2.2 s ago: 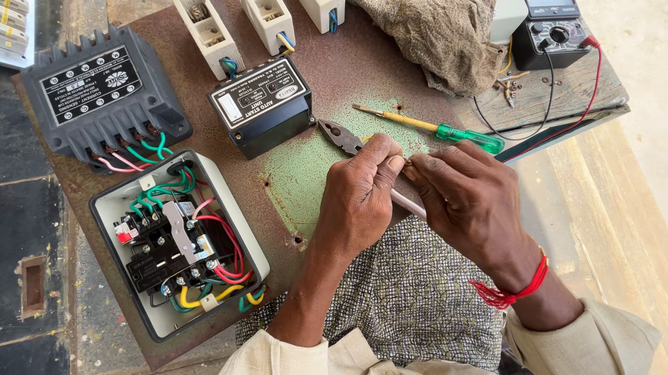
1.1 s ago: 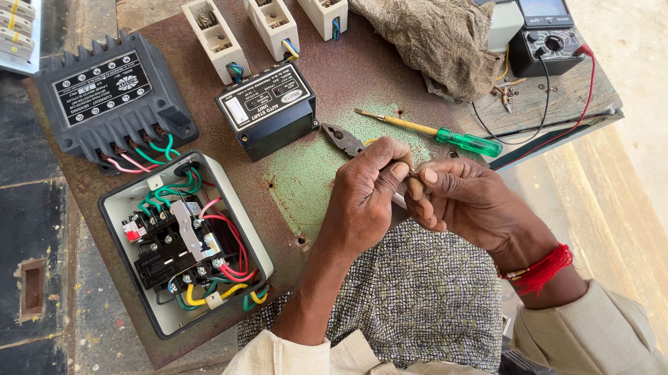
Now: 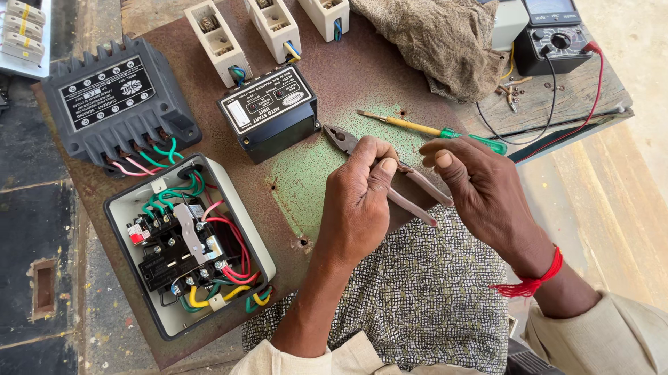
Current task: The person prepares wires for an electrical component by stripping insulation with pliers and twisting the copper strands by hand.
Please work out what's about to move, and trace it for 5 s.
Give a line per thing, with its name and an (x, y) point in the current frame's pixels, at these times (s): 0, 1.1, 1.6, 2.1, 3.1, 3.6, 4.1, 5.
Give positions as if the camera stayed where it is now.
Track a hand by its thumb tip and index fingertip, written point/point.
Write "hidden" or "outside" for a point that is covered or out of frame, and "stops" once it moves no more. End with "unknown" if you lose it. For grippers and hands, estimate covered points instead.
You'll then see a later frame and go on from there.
pliers with pink handles: (384, 170) (448, 230) (444, 231) (452, 226) (442, 194) (399, 172) (386, 181) (386, 181)
short yellow wire with bare copper ends: (397, 167) (350, 188) (350, 187) (354, 178) (342, 181) (357, 177) (360, 161) (365, 176)
left hand: (391, 156)/(395, 163) (358, 155)/(365, 166) (361, 158)/(368, 166) (357, 149)/(361, 164) (330, 142)/(341, 151) (361, 160)/(363, 154) (351, 170)/(356, 146) (359, 169)/(357, 148)
right hand: (436, 160)/(428, 149) (488, 278)/(422, 249) (478, 273)/(422, 255) (465, 270)/(441, 255) (448, 227)/(447, 186) (388, 204)/(406, 159) (371, 167)/(369, 154) (388, 152)/(382, 150)

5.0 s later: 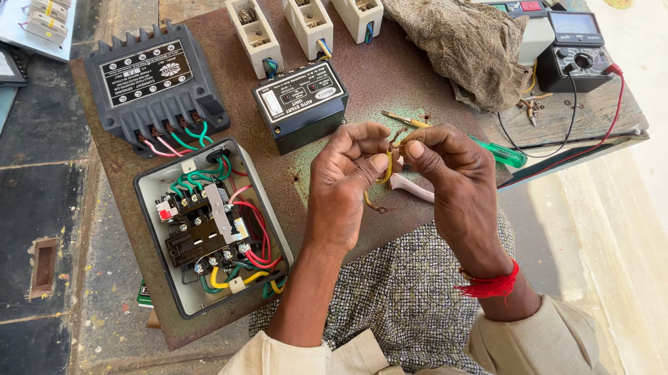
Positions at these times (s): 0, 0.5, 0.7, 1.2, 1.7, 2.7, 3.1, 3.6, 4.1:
short yellow wire with bare copper ends: (387, 170) (407, 169) (410, 168) (423, 169) (425, 167) (415, 165) (419, 167) (418, 164) (411, 159)
left hand: (382, 163)/(382, 142) (405, 175)/(410, 184) (410, 174)/(422, 168) (421, 172)/(418, 171) (421, 173)/(421, 172) (413, 166)/(416, 168) (415, 167)/(422, 168) (412, 162)/(418, 168) (404, 159)/(411, 163)
right hand: (413, 149)/(406, 147) (419, 156)/(414, 156) (432, 155)/(423, 156) (436, 177)/(441, 151) (430, 172)/(443, 166) (429, 185)/(419, 192) (457, 154)/(423, 216) (445, 173)/(423, 197) (425, 193)/(417, 192)

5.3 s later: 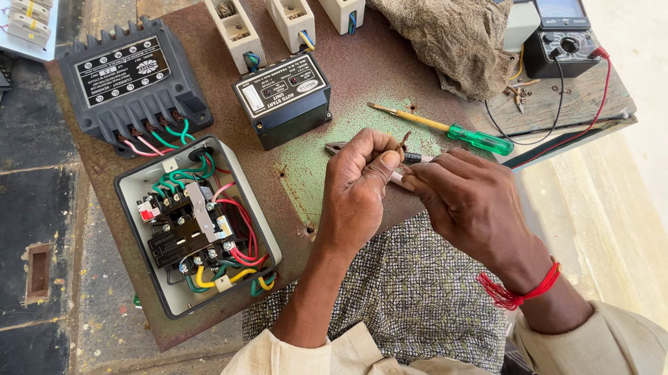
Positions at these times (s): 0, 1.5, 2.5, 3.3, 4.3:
short yellow wire with bare copper ends: (402, 154) (415, 175) (422, 167) (412, 164) (402, 166)
left hand: (393, 151)/(401, 157) (411, 170)/(406, 176) (418, 169)/(416, 170) (410, 172)/(407, 168) (411, 168)/(410, 163)
right hand: (414, 188)/(415, 179) (431, 179)/(420, 182) (436, 167)/(427, 167) (423, 166)/(417, 160) (421, 162)/(418, 161)

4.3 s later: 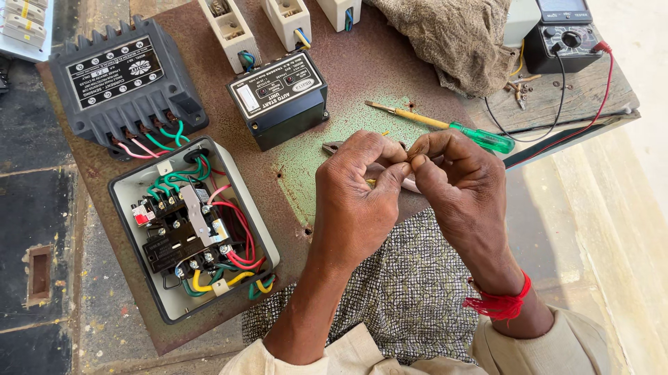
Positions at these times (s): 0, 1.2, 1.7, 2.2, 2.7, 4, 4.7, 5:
short yellow wire with bare copper ends: (397, 165) (400, 151) (396, 156) (388, 167) (391, 165) (399, 145) (411, 149) (404, 147)
left hand: (406, 166)/(404, 162) (395, 147)/(396, 142) (388, 146)/(399, 141) (412, 157)/(398, 151) (412, 155)/(411, 154) (391, 137)/(400, 136) (411, 153)/(416, 153) (398, 150)/(410, 147)
right hand: (416, 160)/(413, 158) (416, 151)/(409, 146) (430, 138)/(418, 138) (434, 142)/(415, 133) (426, 149)/(424, 129) (426, 156)/(415, 163) (440, 135)/(431, 144) (415, 161)/(427, 137)

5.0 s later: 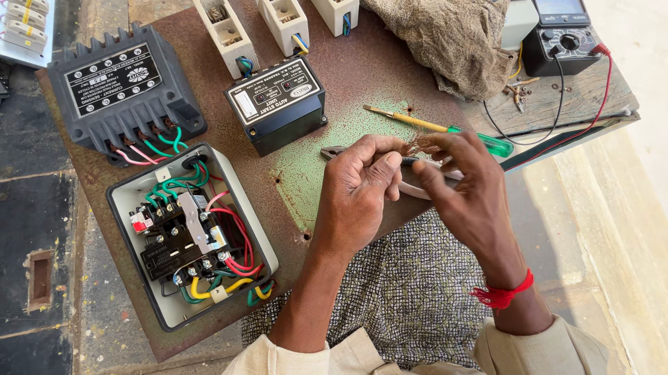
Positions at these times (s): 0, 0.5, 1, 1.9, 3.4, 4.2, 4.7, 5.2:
pliers with pink handles: (401, 174) (400, 172) (443, 188) (411, 198) (417, 199) (417, 182) (421, 198) (441, 185)
short yellow wire with bare copper ends: (402, 152) (378, 149) (374, 139) (385, 139) (383, 140) (393, 145) (385, 146) (382, 150)
left hand: (396, 155)/(409, 152) (376, 155)/(391, 158) (373, 142)/(380, 142) (390, 141)/(387, 129) (383, 146)/(384, 132) (391, 157)/(391, 135) (387, 154)/(382, 134) (382, 160)/(382, 144)
right hand: (414, 166)/(426, 141) (389, 192)/(405, 156) (430, 223)/(421, 190) (397, 244)/(390, 180) (409, 244)/(405, 195) (411, 227)/(408, 175) (411, 240)/(406, 210) (430, 225)/(418, 183)

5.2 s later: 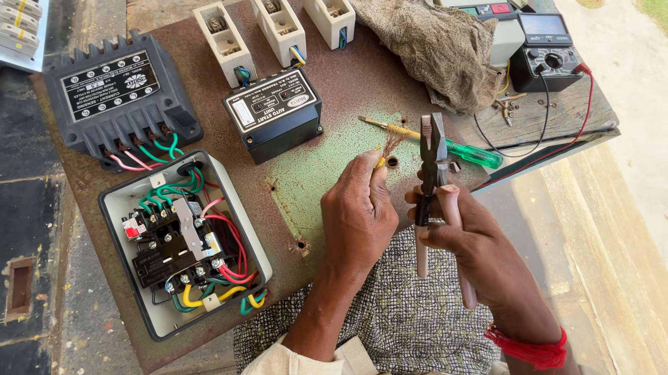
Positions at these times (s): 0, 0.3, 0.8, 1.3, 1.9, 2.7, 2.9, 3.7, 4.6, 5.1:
pliers with pink handles: (438, 196) (419, 217) (407, 189) (411, 193) (396, 198) (422, 189) (397, 185) (388, 196) stops
short yellow wire with bare copper ends: (381, 161) (389, 160) (384, 161) (379, 167) (367, 181) (356, 168) (375, 172) (394, 175) (391, 167) (393, 165)
left hand: (381, 171)/(381, 155) (389, 169)/(388, 151) (385, 166)/(384, 158) (377, 173)/(378, 165) (373, 177)/(369, 168) (360, 174)/(360, 169) (372, 179)/(381, 169) (394, 178)/(398, 174) (388, 169)/(392, 169) (390, 168)/(389, 165)
right hand: (427, 234)/(416, 193) (411, 261)/(406, 205) (393, 231)/(395, 171) (409, 214)/(406, 169) (384, 227)/(380, 207) (431, 218)/(421, 194) (412, 198)/(416, 199) (424, 169)/(406, 180) (401, 176)/(405, 172) (412, 167)/(403, 163)

